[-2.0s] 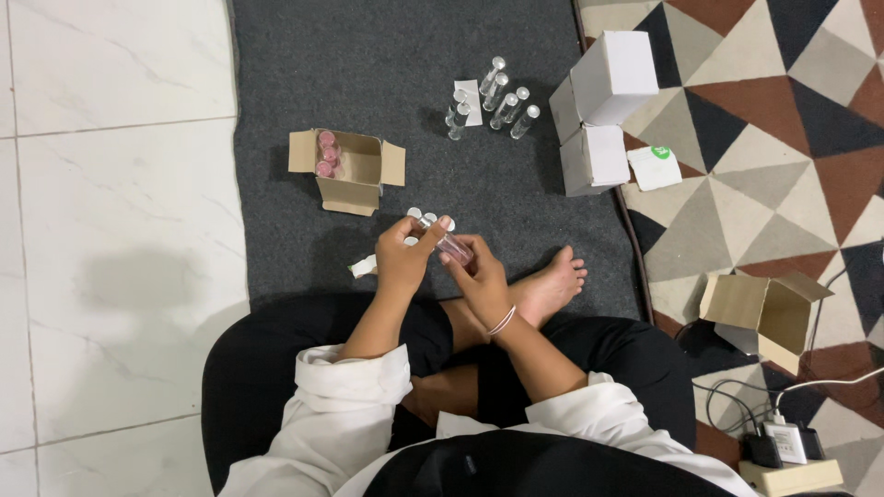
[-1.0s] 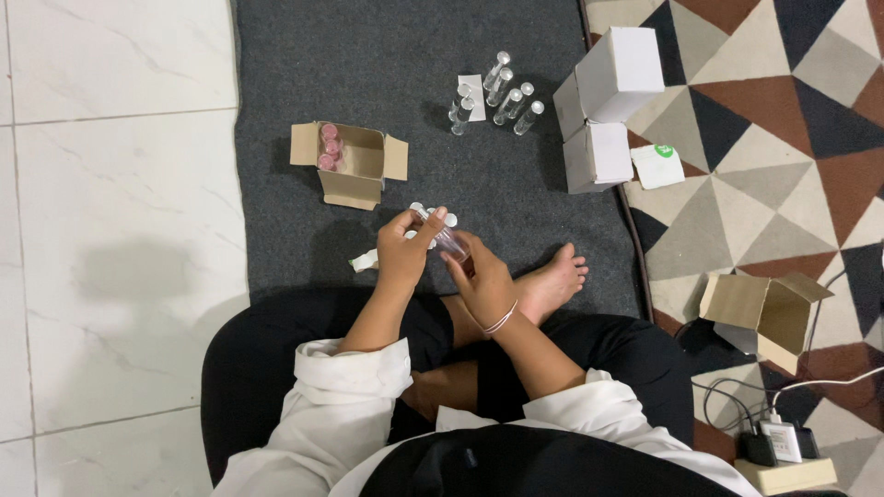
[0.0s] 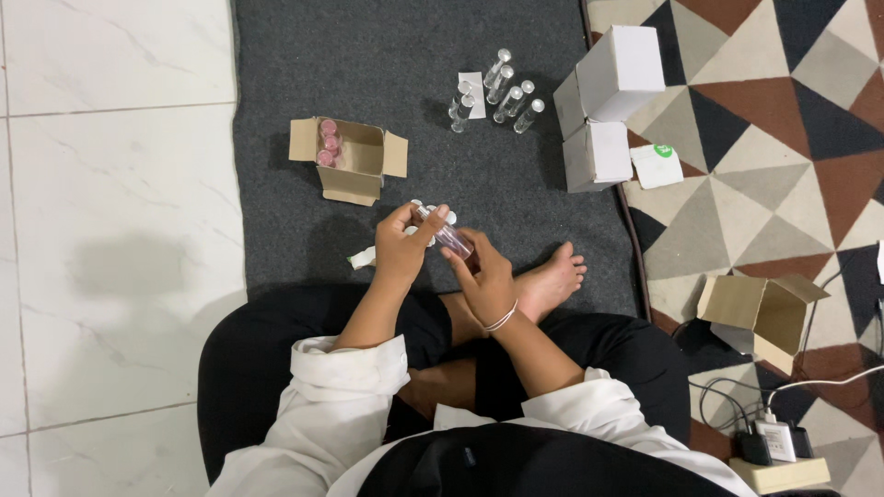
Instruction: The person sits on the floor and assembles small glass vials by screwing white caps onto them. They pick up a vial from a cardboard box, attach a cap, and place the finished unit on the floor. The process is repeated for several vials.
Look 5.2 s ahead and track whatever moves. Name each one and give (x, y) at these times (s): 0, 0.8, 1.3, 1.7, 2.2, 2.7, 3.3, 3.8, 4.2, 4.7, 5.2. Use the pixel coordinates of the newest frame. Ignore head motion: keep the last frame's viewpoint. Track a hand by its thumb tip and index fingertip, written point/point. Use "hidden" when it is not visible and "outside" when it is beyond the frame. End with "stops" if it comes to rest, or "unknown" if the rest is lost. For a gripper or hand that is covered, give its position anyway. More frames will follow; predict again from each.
pink glass spray vial: (450, 239) (454, 246) (449, 249) (446, 251) (463, 247) (456, 263) (462, 252) (473, 223) (334, 151) (343, 142) (350, 135)
silver vial cap: (410, 231) (414, 232) (419, 236) (416, 233) (416, 229) (437, 250) (451, 237) (496, 203) (364, 147) hidden hidden
left hand: (448, 209)/(435, 227) (452, 216)/(436, 231) (463, 226)/(451, 233) (456, 224)/(446, 234) (418, 201)/(422, 186) (443, 223)/(459, 205) (443, 217)/(443, 201) (476, 239)/(464, 214) (345, 163)/(328, 141) (352, 140)/(351, 115) (354, 140)/(349, 128)
right hand: (441, 253)/(455, 234) (434, 258)/(452, 228) (455, 252)/(440, 252) (459, 243)/(433, 257) (473, 238)/(448, 245) (456, 259)/(447, 269) (460, 244)/(453, 256) (483, 228)/(471, 218) (462, 240)/(458, 220) stops

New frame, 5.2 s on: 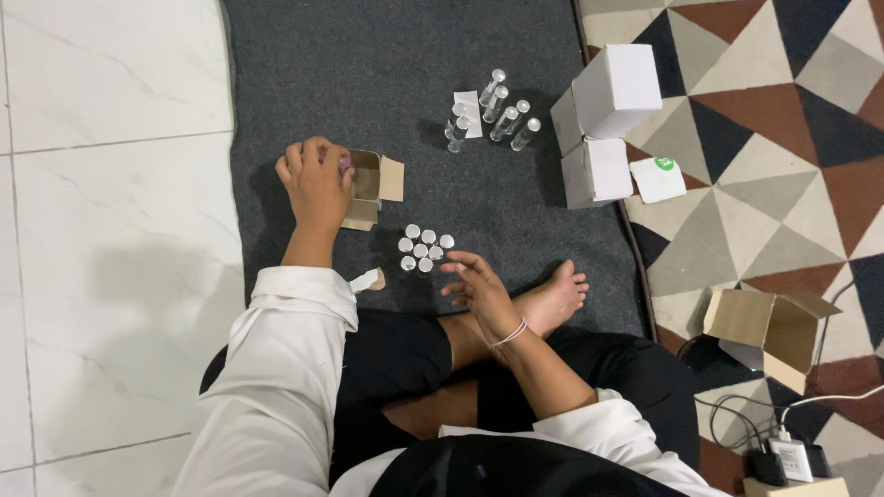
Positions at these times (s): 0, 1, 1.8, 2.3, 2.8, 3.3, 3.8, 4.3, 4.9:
pink glass spray vial: hidden (400, 249) (427, 277) (453, 270) (470, 283) (471, 286) (471, 289) (472, 292) hidden
silver vial cap: (412, 231) (399, 235) (418, 239) (460, 252) (475, 266) (480, 260) (478, 265) (479, 262) (476, 258)
left hand: (347, 171)/(341, 160) (396, 252)/(407, 229) (419, 241)/(432, 238) (474, 256)/(464, 252) (473, 260)/(480, 278) (476, 259)/(483, 281) (487, 272)/(490, 264) (480, 262)/(492, 263) (479, 265)/(487, 281)
right hand: (460, 267)/(452, 255) (500, 272)/(491, 258) (464, 279)/(459, 261) (488, 257)/(470, 253) (489, 253)/(477, 243) (495, 257)/(477, 244) (495, 257)/(479, 252) stops

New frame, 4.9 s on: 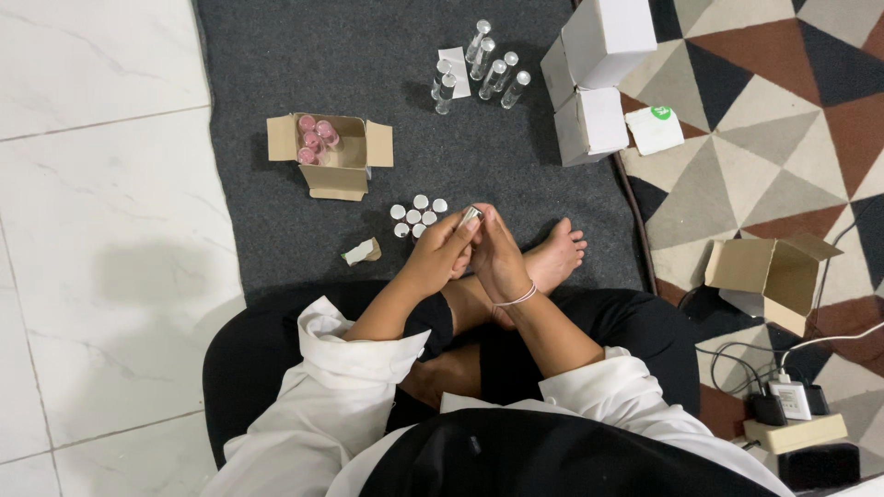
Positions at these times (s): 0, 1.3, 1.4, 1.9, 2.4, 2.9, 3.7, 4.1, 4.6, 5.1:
pink glass spray vial: hidden hidden hidden (454, 240) (459, 217) (466, 225) stops
silver vial cap: (470, 217) (499, 211) (497, 218) (491, 231) (518, 215) (512, 219) (518, 221) (520, 219) (516, 218) (513, 216)
left hand: (472, 222)/(481, 238) (469, 216)/(477, 242) (466, 211)/(475, 243) (448, 201)/(465, 240) (468, 220)/(460, 209) (463, 214)/(473, 232) (474, 228)/(470, 227) (480, 230)/(467, 216) (479, 242)/(462, 223) (468, 215)/(472, 234)
right hand: (489, 211)/(471, 210) (501, 201)/(501, 196) (491, 209)/(493, 196) (448, 240)/(454, 224) (485, 205)/(486, 197) (479, 213)/(477, 206) (487, 209)/(480, 203) stops

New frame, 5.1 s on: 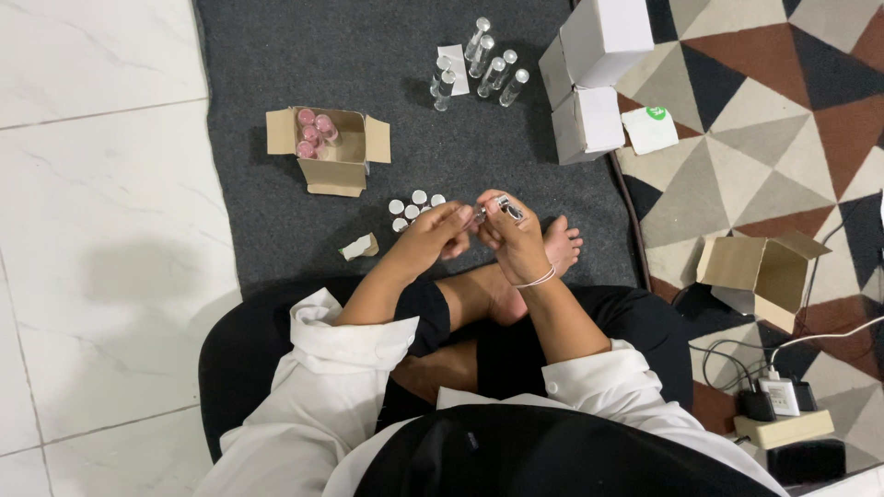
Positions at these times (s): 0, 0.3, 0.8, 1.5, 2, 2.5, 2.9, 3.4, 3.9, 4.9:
pink glass spray vial: (470, 221) (461, 217) (464, 212) (469, 211) (474, 214) (456, 222) (444, 230) (429, 273) (436, 250) (446, 224)
silver vial cap: (512, 211) (514, 211) (517, 212) (515, 212) (494, 214) (476, 227) (482, 242) (471, 286) (471, 296) (470, 273)
left hand: (468, 209)/(472, 229) (478, 229)/(464, 208) (478, 222)/(469, 191) (456, 206)/(465, 203) (462, 215)/(467, 222) (470, 203)/(463, 202) (449, 209)/(457, 204) (419, 249)/(436, 239) (421, 206)/(440, 206) (443, 185)/(447, 193)
right hand: (489, 202)/(481, 198) (489, 200)/(482, 195) (491, 199)/(485, 193) (486, 202)/(479, 185) (459, 215)/(474, 208) (439, 235)/(460, 223) (453, 234)/(455, 237) (430, 296)/(436, 270) (448, 270)/(431, 260) (442, 244)/(442, 230)

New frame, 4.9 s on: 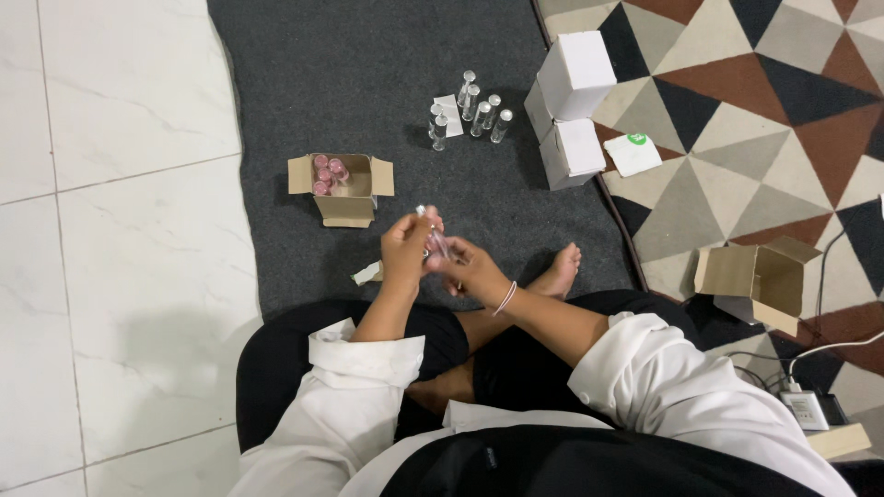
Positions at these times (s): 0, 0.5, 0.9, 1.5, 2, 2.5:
silver vial cap: (460, 287) (467, 278) (465, 287) (465, 278) (466, 279) (466, 267)
right hand: (432, 262)/(433, 250) (455, 236)/(433, 257) (434, 256)/(435, 255) (447, 241)/(437, 247) (443, 252)/(440, 256) (434, 273)/(438, 254)

